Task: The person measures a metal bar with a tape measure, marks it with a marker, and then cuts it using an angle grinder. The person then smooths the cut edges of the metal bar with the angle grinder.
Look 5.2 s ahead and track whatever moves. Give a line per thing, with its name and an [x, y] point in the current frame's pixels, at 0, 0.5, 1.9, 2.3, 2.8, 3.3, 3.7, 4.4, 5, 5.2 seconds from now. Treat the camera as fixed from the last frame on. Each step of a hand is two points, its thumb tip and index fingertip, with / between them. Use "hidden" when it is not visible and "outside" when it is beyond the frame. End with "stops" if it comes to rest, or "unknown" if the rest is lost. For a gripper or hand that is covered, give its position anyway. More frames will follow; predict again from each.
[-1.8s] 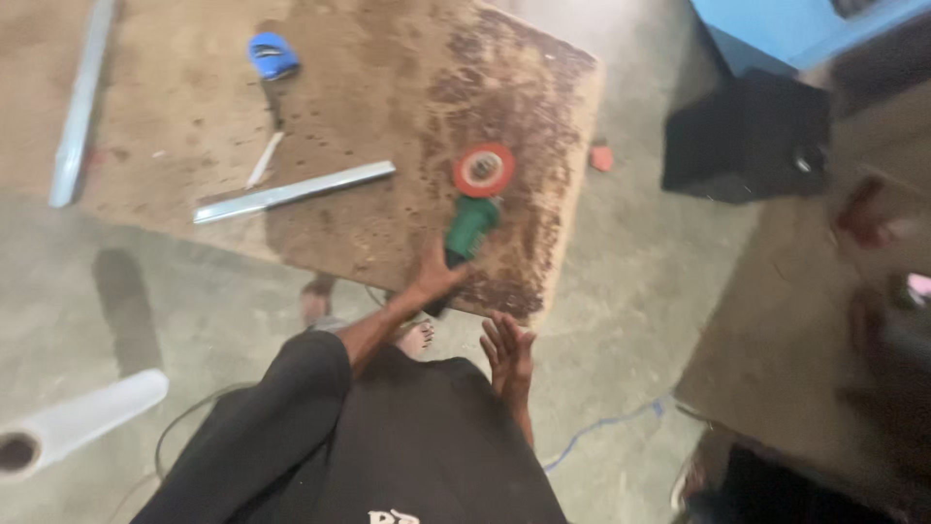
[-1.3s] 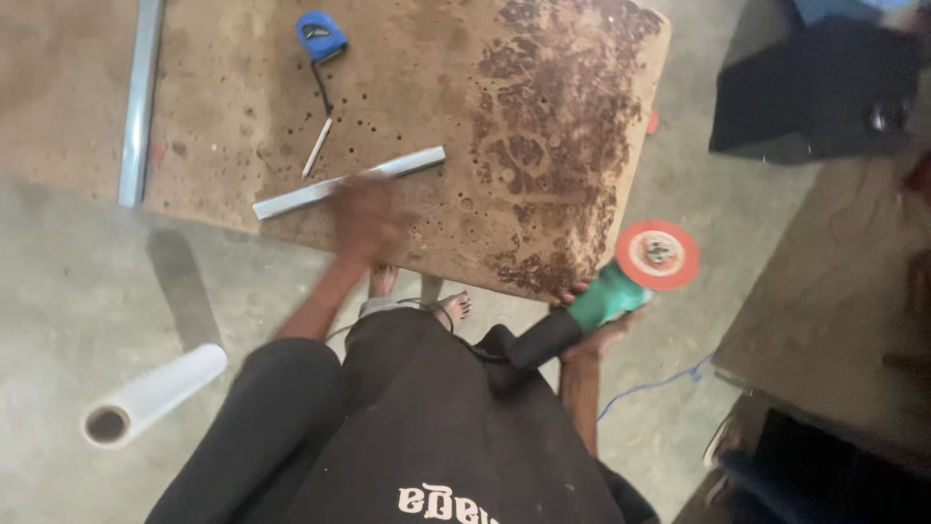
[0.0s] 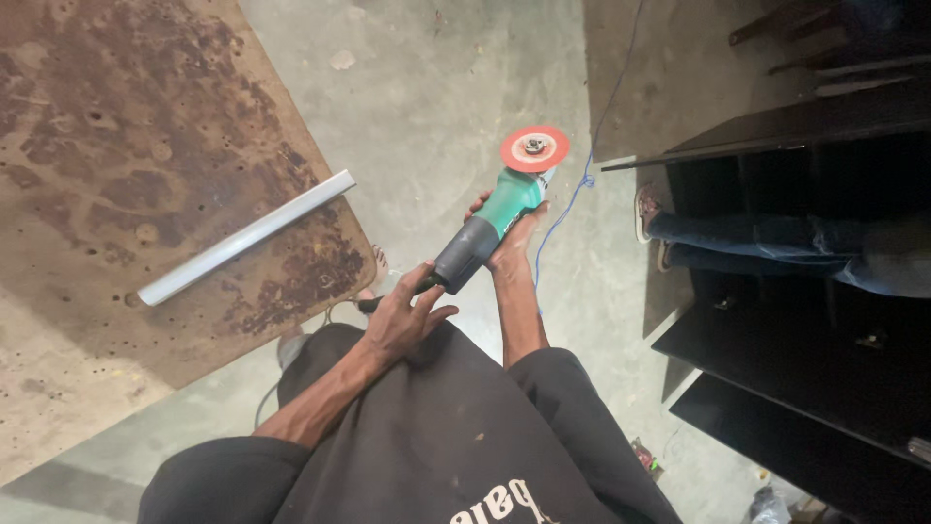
green angle grinder with red disc: [503, 210] [511, 216] [460, 217] [477, 243] [464, 223] [456, 207] [454, 194] [485, 239] [505, 253] [508, 251]
short silver metal bar: [247, 237] [250, 236] [294, 227] [293, 225] [296, 225] [294, 221] [292, 221] [265, 197] [193, 229] [189, 228]
left hand: [442, 303]/[431, 282] [292, 248]/[277, 220] [307, 236]/[289, 212] [300, 229]/[284, 215] [318, 225]/[313, 199] [319, 221]/[311, 195] [317, 223]/[309, 196] [267, 205]/[251, 186] [238, 249]/[239, 236] [230, 251]/[233, 229]
right hand: [552, 204]/[491, 193] [559, 186]/[498, 194] [454, 158]/[445, 205] [475, 186]/[462, 225] [461, 165]/[447, 209] [448, 147]/[440, 196] [441, 132]/[438, 183] [486, 187]/[471, 228] [514, 204]/[487, 234] [520, 202]/[489, 231]

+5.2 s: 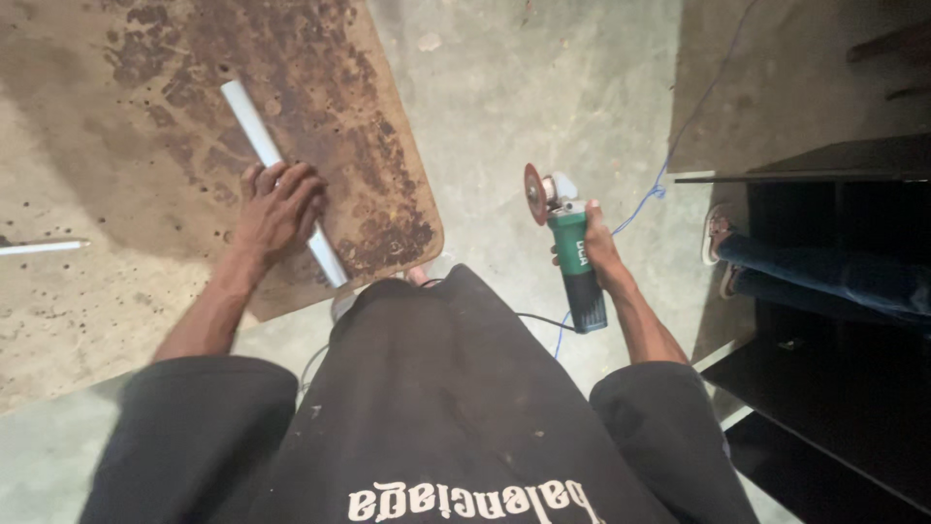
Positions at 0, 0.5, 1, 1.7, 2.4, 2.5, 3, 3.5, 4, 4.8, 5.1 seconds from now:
green angle grinder with red disc: [572, 249] [554, 243] [538, 226] [542, 220] [550, 229] [545, 225] [536, 210] [542, 233] [535, 204] [549, 240] [541, 219]
short silver metal bar: [284, 183] [375, 211] [389, 210] [389, 212] [379, 198] [381, 202] [381, 199] [380, 202] [379, 201] [379, 202] [386, 200]
left hand: [315, 209]/[320, 189] [398, 217]/[398, 186] [418, 214]/[421, 185] [419, 212]/[422, 186] [410, 205]/[405, 176] [410, 203]/[404, 174] [412, 200]/[403, 173] [411, 201]/[403, 174] [410, 201]/[402, 173] [403, 191]/[397, 172] [409, 204]/[413, 178]
right hand: [593, 201]/[555, 226] [570, 193]/[539, 220] [548, 170]/[523, 211] [547, 166]/[527, 209] [563, 178]/[537, 215] [554, 169]/[530, 208] [539, 153]/[520, 197] [549, 177]/[531, 221] [538, 150]/[521, 195] [559, 188]/[530, 221] [548, 165]/[525, 207]

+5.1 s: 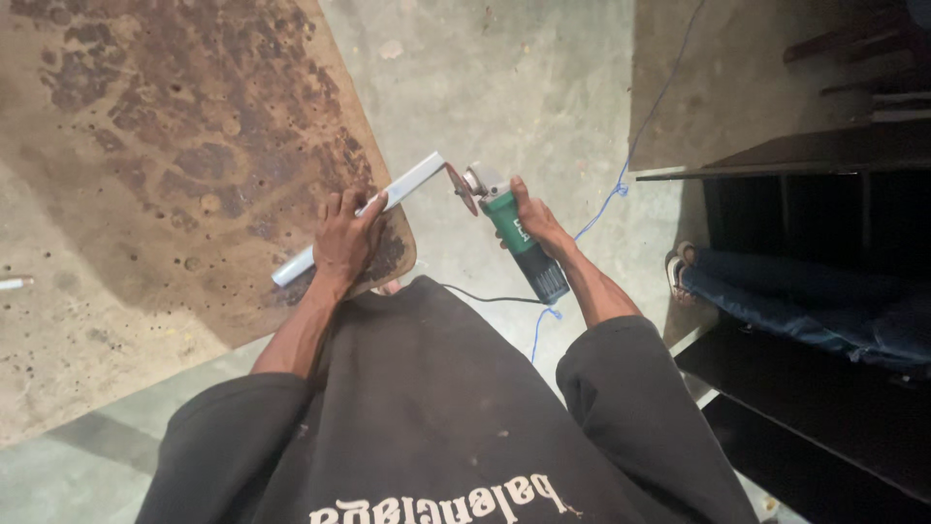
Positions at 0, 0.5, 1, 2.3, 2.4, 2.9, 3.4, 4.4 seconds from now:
green angle grinder with red disc: [514, 229] [513, 212] [512, 210] [518, 225] [524, 234] [517, 219] [501, 187] [527, 244]
short silver metal bar: [358, 218] [359, 220] [358, 218] [357, 217] [359, 217] [352, 215] [348, 214] [336, 223]
left hand: [382, 221]/[384, 195] [385, 219]/[385, 196] [384, 217]/[385, 194] [385, 216]/[381, 191] [381, 210]/[373, 188] [373, 214]/[371, 190] [370, 215]/[371, 191] [343, 239]/[322, 218]
right hand: [517, 177]/[497, 217] [510, 158]/[494, 203] [509, 156]/[495, 203] [518, 175]/[503, 218] [526, 183]/[507, 220] [519, 165]/[499, 206] [491, 132]/[484, 182] [541, 197]/[509, 225]

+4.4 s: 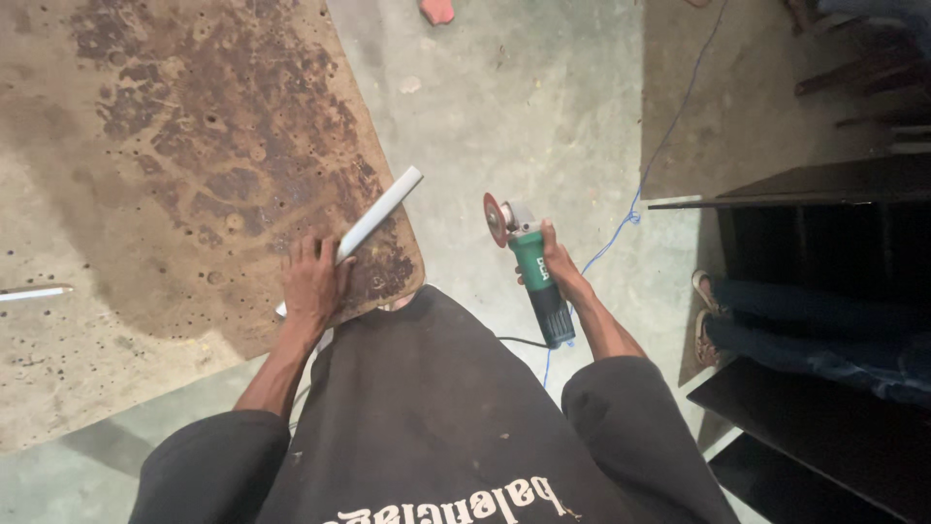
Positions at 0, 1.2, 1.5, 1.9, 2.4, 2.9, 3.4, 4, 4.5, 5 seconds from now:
green angle grinder with red disc: [534, 266] [509, 261] [510, 258] [508, 259] [506, 262] [503, 268] [499, 264] [500, 261] stops
short silver metal bar: [351, 242] [425, 265] [425, 263] [418, 264] [284, 251] [331, 236] [412, 255] [414, 259] [410, 260] [401, 258]
left hand: [356, 258]/[337, 237] [421, 272]/[415, 256] [430, 276]/[420, 259] [423, 277]/[411, 251] [300, 269]/[290, 234] [340, 242]/[331, 223] [416, 260]/[409, 242] [419, 253]/[418, 239] [423, 253]/[420, 242] [422, 260]/[406, 235]
right hand: [548, 220]/[517, 248] [547, 222]/[492, 236] [549, 219]/[494, 234] [546, 218]/[492, 233] [542, 220]/[491, 237] [538, 227]/[487, 244] [536, 225]/[483, 240] [538, 222]/[485, 236] stops

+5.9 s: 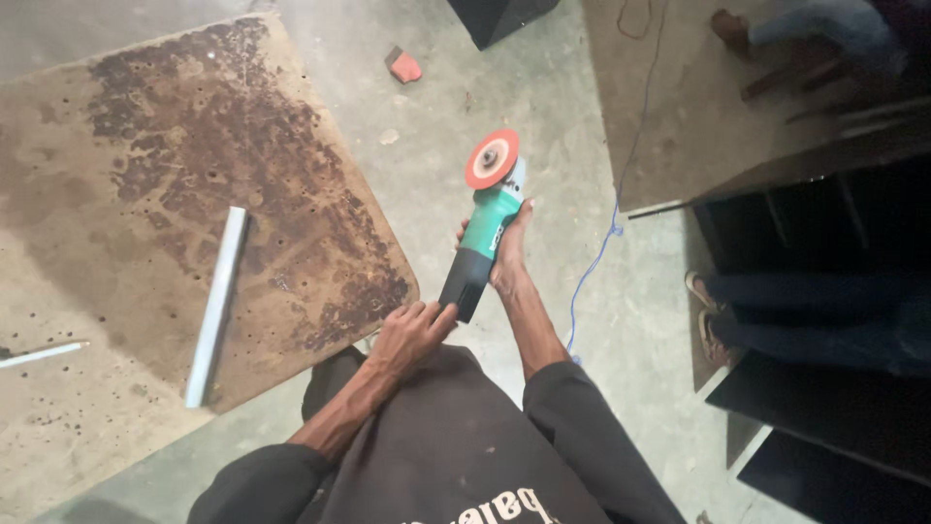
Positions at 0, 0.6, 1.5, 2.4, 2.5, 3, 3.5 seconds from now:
green angle grinder with red disc: [484, 227] [359, 263] [304, 271] hidden hidden hidden hidden
short silver metal bar: [217, 306] [217, 306] [193, 380] outside outside outside outside
left hand: [446, 334]/[451, 307] [389, 344]/[348, 316] [218, 461]/[178, 461] [553, 495]/[556, 485] [581, 503]/[587, 494] [774, 508]/[776, 492] outside
right hand: [536, 203]/[476, 207] [376, 257]/[354, 256] [293, 370]/[319, 338] outside outside outside outside

